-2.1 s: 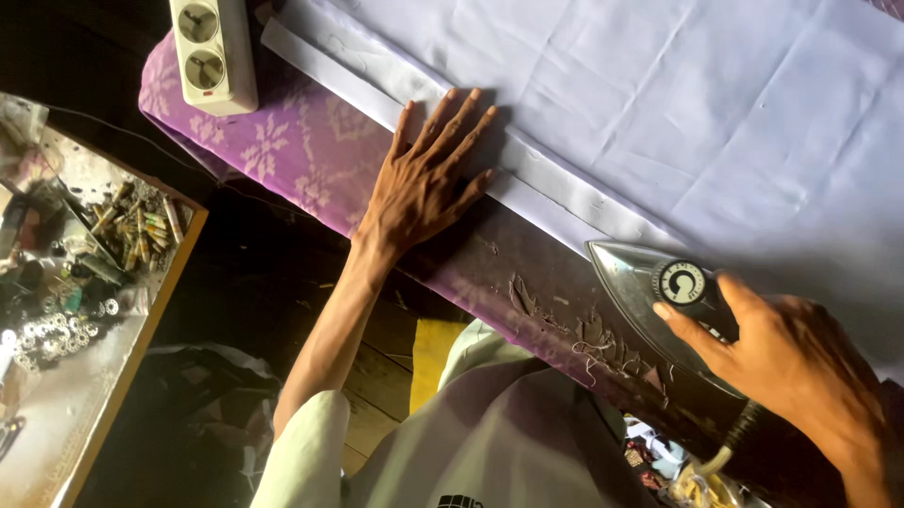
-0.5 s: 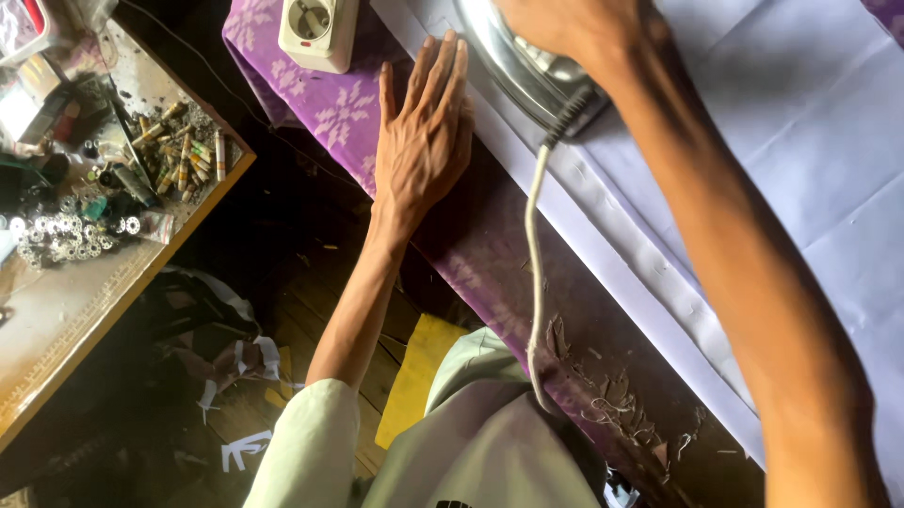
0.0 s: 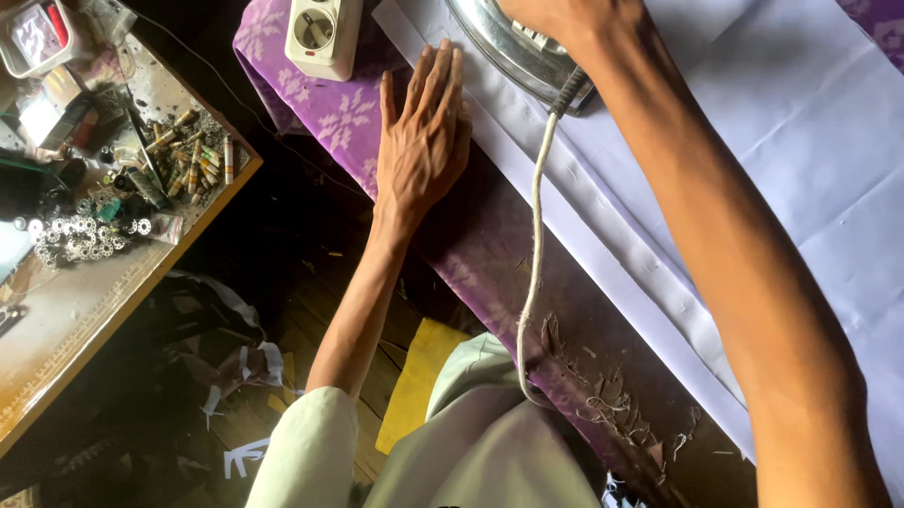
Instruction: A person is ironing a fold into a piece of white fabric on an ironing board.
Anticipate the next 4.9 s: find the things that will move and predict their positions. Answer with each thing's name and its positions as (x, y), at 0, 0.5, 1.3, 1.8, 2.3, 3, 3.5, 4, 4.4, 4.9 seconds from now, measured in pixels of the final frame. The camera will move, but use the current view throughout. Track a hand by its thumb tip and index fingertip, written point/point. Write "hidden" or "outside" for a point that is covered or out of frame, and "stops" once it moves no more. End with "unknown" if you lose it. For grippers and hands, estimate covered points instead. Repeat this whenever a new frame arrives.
metal clothes iron with black handle: hidden (564, 88) (743, 283) (873, 414) outside outside outside outside outside hidden
white fabric piece: (791, 190) (791, 190) (791, 190) (791, 190) (791, 190) (791, 190) (791, 190) (777, 185) (815, 205) (817, 192)
left hand: (464, 108)/(460, 51) (469, 101)/(464, 46) (553, 117)/(562, 59) (608, 150)/(592, 73) (586, 154)/(585, 83) (633, 308)/(669, 305) (622, 281)/(667, 293) (652, 267)/(678, 280) (654, 253)/(681, 270) (700, 239)/(733, 239)

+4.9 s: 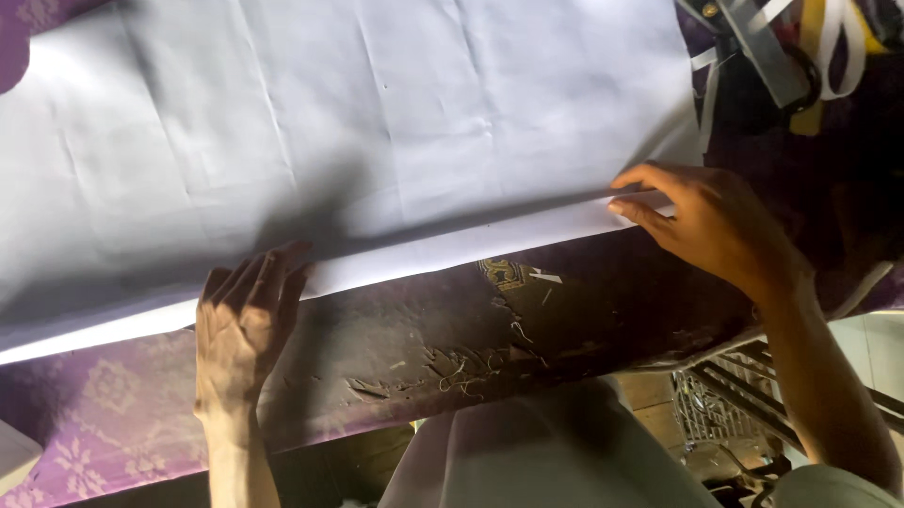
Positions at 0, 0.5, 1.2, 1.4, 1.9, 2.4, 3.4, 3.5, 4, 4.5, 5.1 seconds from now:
white fabric piece: (311, 141) (317, 148) (324, 140) (325, 140) (316, 150) (316, 158) (319, 161) (317, 162) (319, 160) (322, 160) (375, 146)
left hand: (300, 270)/(307, 248) (429, 280)/(450, 232) (532, 345)/(522, 224) (530, 344)/(523, 225) (433, 260)/(417, 215) (413, 239)/(408, 241) (412, 245)/(405, 247) (410, 244)/(403, 246) (411, 254)/(406, 252) (409, 233)/(395, 240) (268, 278)/(253, 269)
right hand: (617, 214)/(618, 193) (615, 202)/(619, 190) (581, 262)/(597, 201) (568, 315)/(568, 214) (599, 302)/(598, 204) (508, 245)/(497, 211) (495, 236)/(492, 227) (499, 252)/(500, 239) (536, 242)/(509, 222) (520, 217)/(521, 212) (478, 322)/(463, 238)

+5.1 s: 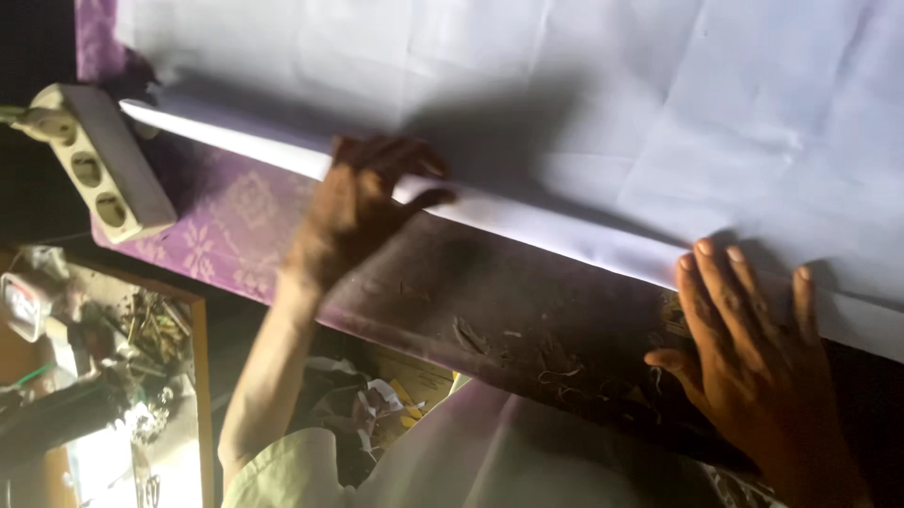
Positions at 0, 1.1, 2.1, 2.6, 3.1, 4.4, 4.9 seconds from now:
white fabric piece: (621, 92) (541, 90) (550, 86) (552, 83) (514, 89) (427, 40) (489, 49)
left hand: (458, 192)/(446, 174) (210, 113)/(192, 108) unknown

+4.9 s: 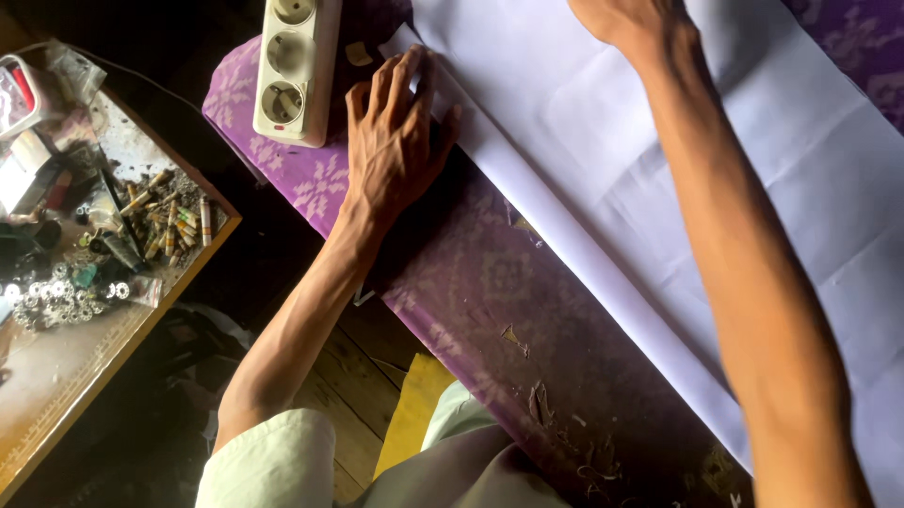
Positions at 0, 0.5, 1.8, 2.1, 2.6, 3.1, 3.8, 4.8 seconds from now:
white fabric piece: (784, 240) (770, 263) (774, 242) (790, 246) (775, 230) (773, 238) (765, 238) (747, 238)
left hand: (458, 108)/(431, 56) (467, 114)/(439, 64) (488, 129)/(462, 60) (507, 143)/(519, 87) (525, 154)/(520, 148) (543, 167)/(527, 141) (535, 157)/(523, 138) (449, 83)/(439, 74)

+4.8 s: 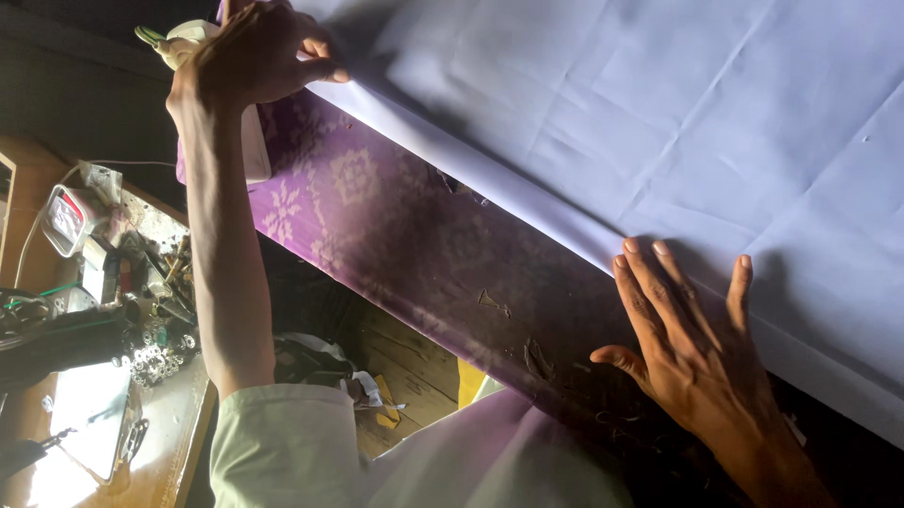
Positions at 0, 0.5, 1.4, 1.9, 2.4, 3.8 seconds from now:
white fabric piece: (692, 120) (697, 122) (718, 137) (745, 137) (739, 137) (806, 142)
left hand: (343, 75)/(334, 70) (359, 81)/(328, 74) (657, 369)/(703, 257) (748, 406)/(785, 305) (756, 434)/(819, 332) (857, 425)/(848, 335)
right hand: (588, 355)/(617, 257) (597, 364)/(630, 262) (750, 435)/(823, 352) (815, 462)/(903, 384) (810, 453)/(888, 386) outside

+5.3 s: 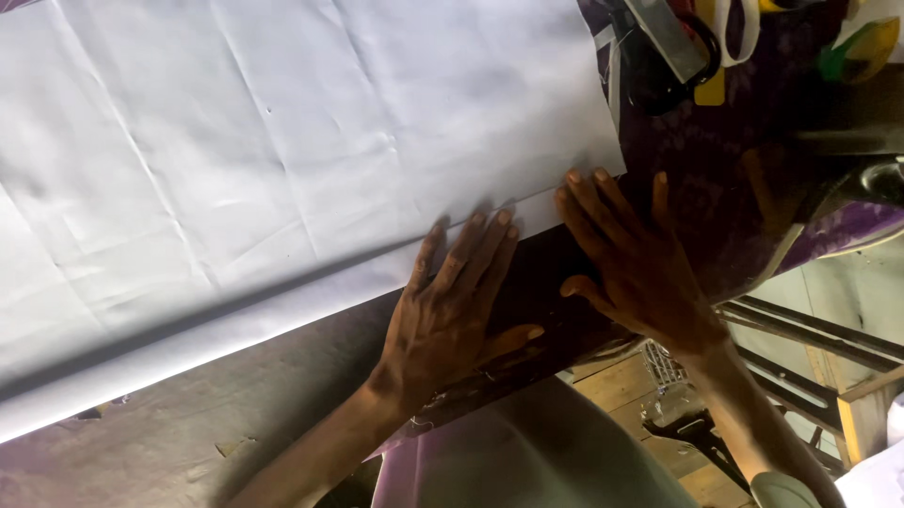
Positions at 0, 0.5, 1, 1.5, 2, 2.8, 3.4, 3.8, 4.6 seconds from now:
metal clothes iron with black handle: (862, 159) (862, 159) (862, 159) (862, 159) (862, 159) (862, 159) (862, 159) (778, 192) (626, 251)
right hand: (553, 293)/(554, 197) (698, 254)/(727, 208) outside (589, 210)/(589, 170) (577, 190)/(575, 190) (525, 306)/(522, 223) unknown

